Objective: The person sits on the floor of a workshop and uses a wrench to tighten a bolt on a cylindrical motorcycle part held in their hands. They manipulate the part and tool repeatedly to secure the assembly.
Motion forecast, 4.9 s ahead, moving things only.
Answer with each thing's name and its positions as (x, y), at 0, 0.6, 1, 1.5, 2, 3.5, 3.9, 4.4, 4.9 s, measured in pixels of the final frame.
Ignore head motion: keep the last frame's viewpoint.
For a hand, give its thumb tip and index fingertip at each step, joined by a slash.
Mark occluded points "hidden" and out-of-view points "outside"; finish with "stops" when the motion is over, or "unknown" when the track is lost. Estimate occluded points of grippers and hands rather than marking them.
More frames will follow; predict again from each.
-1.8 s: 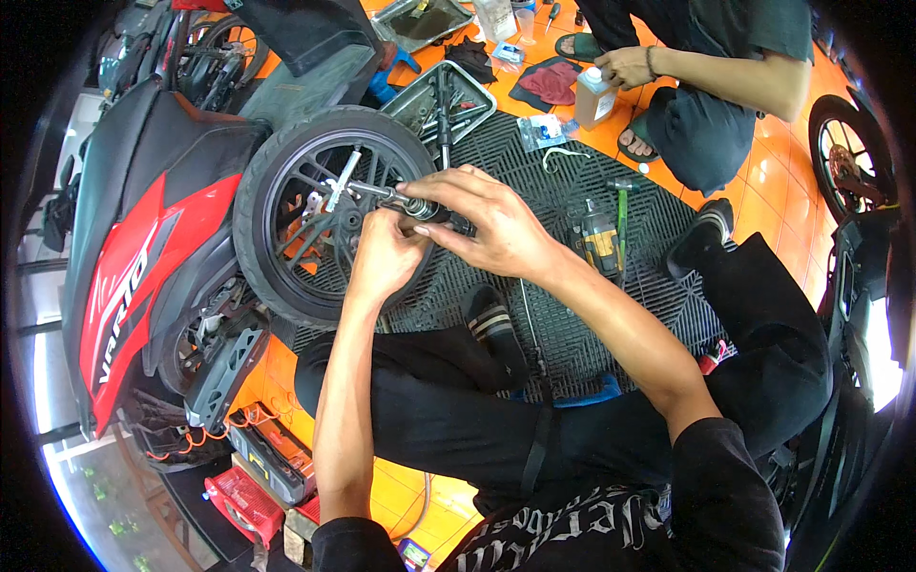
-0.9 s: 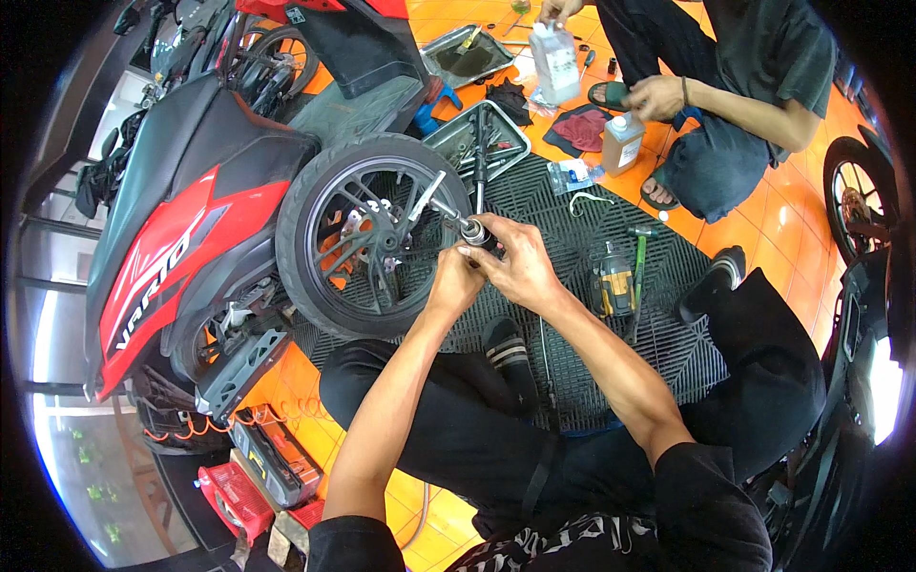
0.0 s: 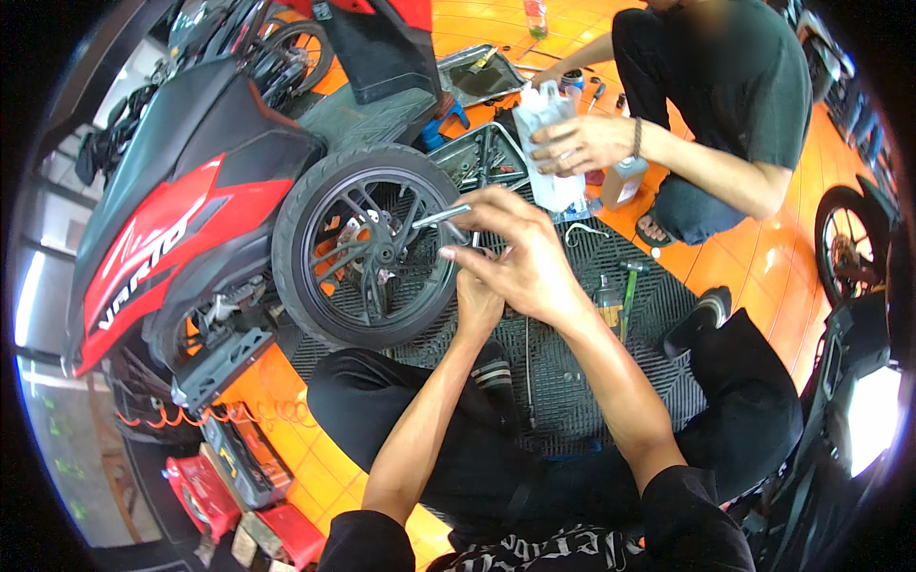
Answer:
black motorcycle fork leg: (479, 257) (507, 252) (507, 253) (490, 240) (499, 243) (508, 248) stops
metal T-handle press tool: (449, 222) (480, 211) (486, 206) (482, 185) (493, 166) (519, 163) stops
small silver fork cap: hidden (528, 388) (528, 388) (528, 388) (575, 373) (459, 261) (451, 268) stops
left hand: (508, 259)/(504, 251) (527, 247)/(521, 258) (526, 245)/(523, 245) (517, 241)/(510, 250) (520, 238)/(513, 247) (520, 262)/(514, 252) stops
right hand: (453, 255)/(460, 220) (478, 232)/(483, 215) (482, 221)/(480, 206) (557, 298)/(556, 308) (577, 377)/(574, 364) (524, 228)/(521, 217) (517, 235)/(513, 217) (501, 256)/(502, 222) (495, 254)/(500, 223)

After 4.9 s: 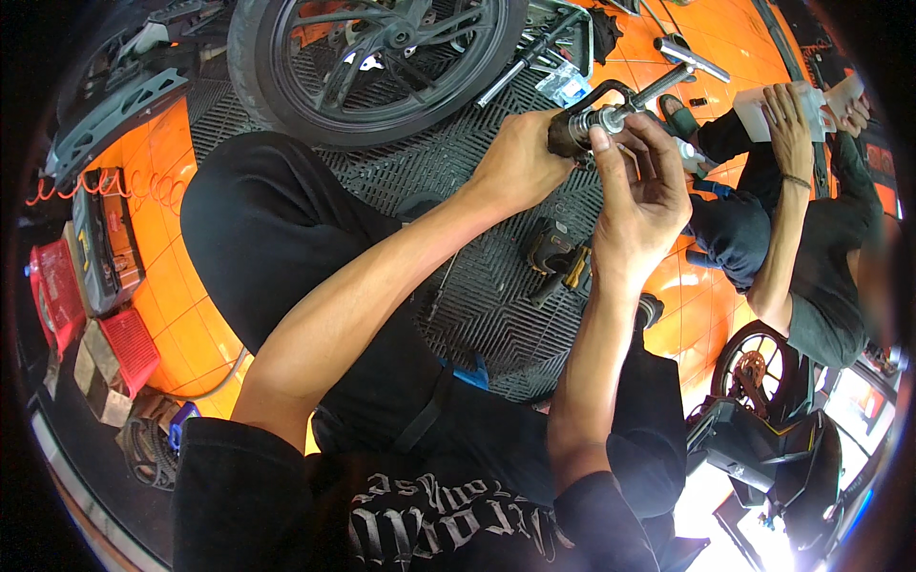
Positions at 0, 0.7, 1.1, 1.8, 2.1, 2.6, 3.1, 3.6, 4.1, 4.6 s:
black motorcycle fork leg: (567, 134) (577, 136) (574, 133) (571, 136) (571, 137) (572, 137) (572, 141) (573, 147) (583, 155) (580, 157)
metal T-handle press tool: (663, 84) (663, 96) (670, 112) (656, 112) (656, 116) (666, 115) (674, 116) (675, 129) (684, 143) (682, 143)
small silver fork cap: (610, 120) (616, 123) (623, 128) (618, 127) (620, 129) (618, 132) (619, 135) (620, 141) (632, 152) (629, 152)
left hand: (573, 156)/(570, 138) (578, 166)/(588, 104) (596, 155)/(603, 109) (592, 150)/(598, 111) (595, 151)/(601, 116) (609, 156)/(606, 124) (612, 162)/(608, 128) (623, 170)/(614, 133) (625, 176)/(615, 134) (623, 177)/(619, 138)
right hand: (592, 137)/(623, 114) (592, 136)/(626, 120) (603, 145)/(632, 126) (595, 152)/(625, 130) (597, 153)/(627, 127) (711, 116)/(703, 69) (711, 106)/(694, 60) (742, 118)/(699, 69) (745, 140)/(694, 59) (731, 98)/(688, 57)

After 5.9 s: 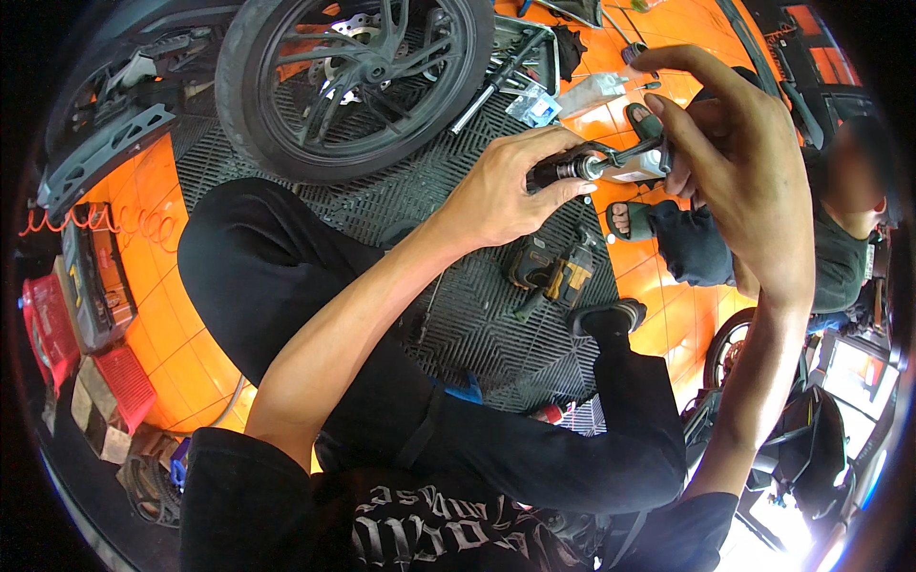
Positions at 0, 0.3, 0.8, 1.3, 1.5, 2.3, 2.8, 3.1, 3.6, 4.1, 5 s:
black motorcycle fork leg: (547, 172) (546, 170) (540, 165) (536, 161) (541, 158) (536, 190) (527, 193) (527, 196) (525, 200) (521, 198) (524, 206)
metal T-handle press tool: (640, 147) (633, 146) (626, 143) (612, 128) (619, 125) (644, 175) (647, 186) (651, 193) (655, 201) (651, 199) (660, 219)
small silver fork cap: (591, 167) (589, 163) (582, 163) (565, 160) (562, 161) (582, 186) (595, 194) (599, 201) (601, 205) (596, 204) (605, 219)
left hand: (588, 189)/(584, 151) (585, 183)/(582, 146) (581, 187)/(580, 147) (574, 180)/(568, 145) (566, 180)/(575, 147) (598, 194)/(582, 169) (605, 204)/(592, 176) (612, 211)/(597, 182) (612, 219)/(597, 188) (611, 217)/(594, 188) (618, 232)/(604, 201)
right hand: (654, 117)/(641, 89) (667, 136)/(650, 82) (630, 151)/(612, 129) (611, 137)/(636, 93) (651, 167)/(633, 129) (687, 161)/(669, 130) (676, 171)/(671, 175) (694, 218)/(690, 178) (706, 220)/(694, 171) (702, 255)/(693, 144) (680, 257)/(702, 208)

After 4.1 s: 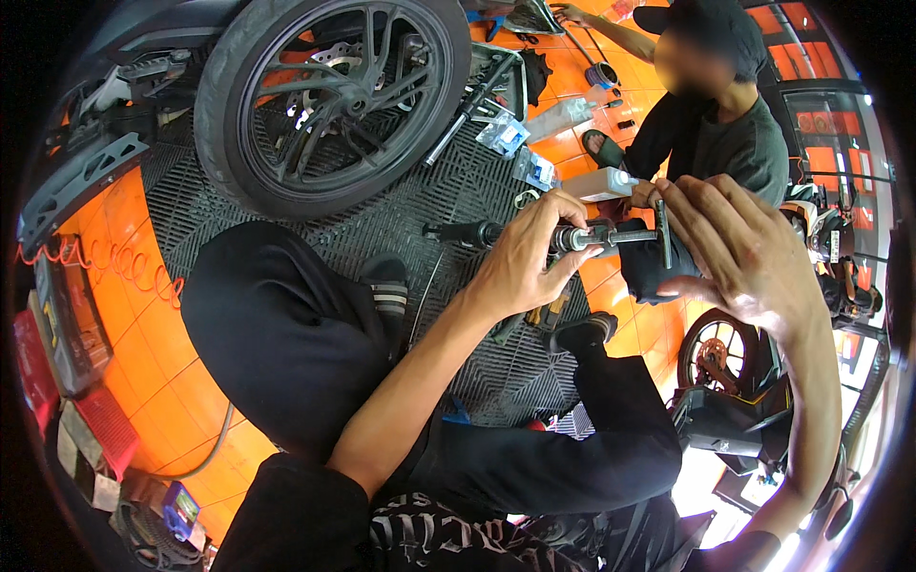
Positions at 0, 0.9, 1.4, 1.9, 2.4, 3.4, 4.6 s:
black motorcycle fork leg: (510, 236) (512, 243) (513, 246) (512, 247) (533, 264) (518, 258) (518, 260)
metal T-handle press tool: (634, 236) (642, 253) (645, 265) (634, 273) (621, 286) (619, 294) (631, 302)
small silver fork cap: (580, 239) (588, 251) (590, 259) (577, 265) (547, 271) (568, 284) (577, 289)
left hand: (593, 250)/(578, 224) (600, 262)/(587, 235) (600, 269)/(590, 244) (586, 273)/(577, 251) (566, 276)/(553, 258) (587, 296)/(574, 271) (588, 299)/(583, 273)
right hand: (679, 281)/(674, 187) (660, 286)/(680, 242) (676, 288)/(688, 239) (661, 316)/(682, 257) (622, 316)/(656, 276) (640, 297)/(668, 300) (650, 335)/(673, 281)

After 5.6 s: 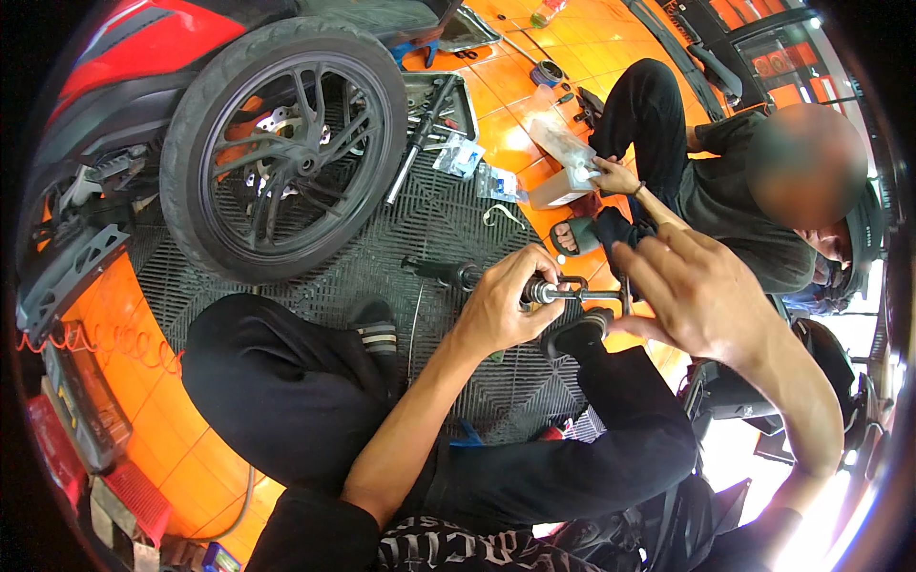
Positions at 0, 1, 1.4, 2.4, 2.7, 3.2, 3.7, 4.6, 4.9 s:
right hand: (625, 322)/(641, 267) (612, 299)/(638, 343) (627, 327)/(646, 282) (620, 331)/(639, 266) (615, 308)/(653, 323) (634, 330)/(644, 290) (626, 341)/(632, 273) (634, 330)/(625, 279) (608, 323)/(641, 314)

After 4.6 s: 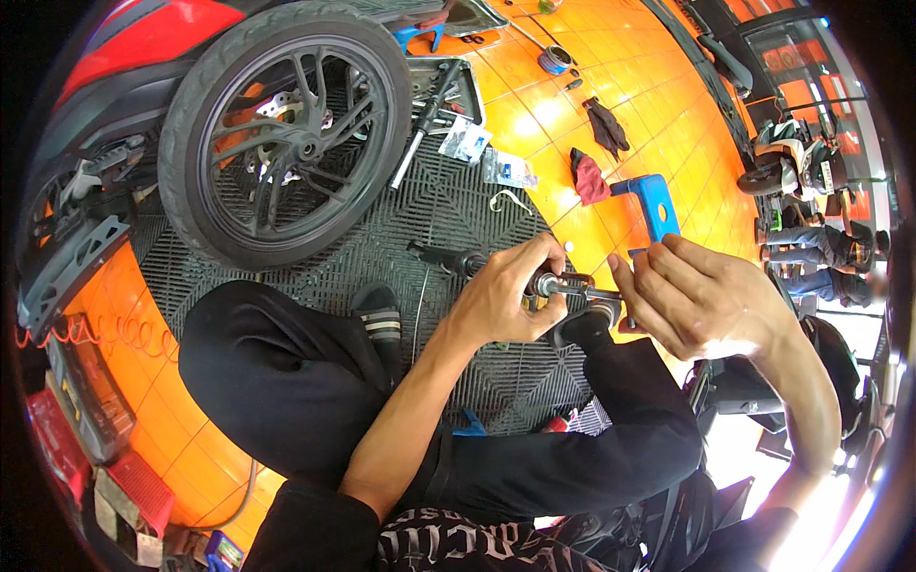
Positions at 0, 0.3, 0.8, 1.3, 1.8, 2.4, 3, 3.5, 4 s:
metal T-handle press tool: (601, 293) (597, 290) (599, 288) (599, 288) (589, 280) (582, 251) (588, 237) stops
small silver fork cap: (548, 283) (544, 283) (544, 281) (544, 282) (540, 278) (528, 256) (538, 248) hidden hidden
left hand: (556, 295)/(556, 268) (552, 292)/(552, 268) (557, 292)/(554, 264) (551, 288)/(563, 265) (551, 286)/(561, 263) (551, 261)/(544, 236) (547, 257)/(540, 227) (574, 262)/(562, 237) (568, 254)/(556, 235)
right hand: (634, 317)/(624, 263) (606, 310)/(641, 300) (610, 301)/(632, 262) (628, 303)/(633, 264) (605, 287)/(634, 297) (608, 264)/(601, 234) (594, 256)/(600, 219) (602, 244)/(629, 261) (601, 254)/(624, 248)

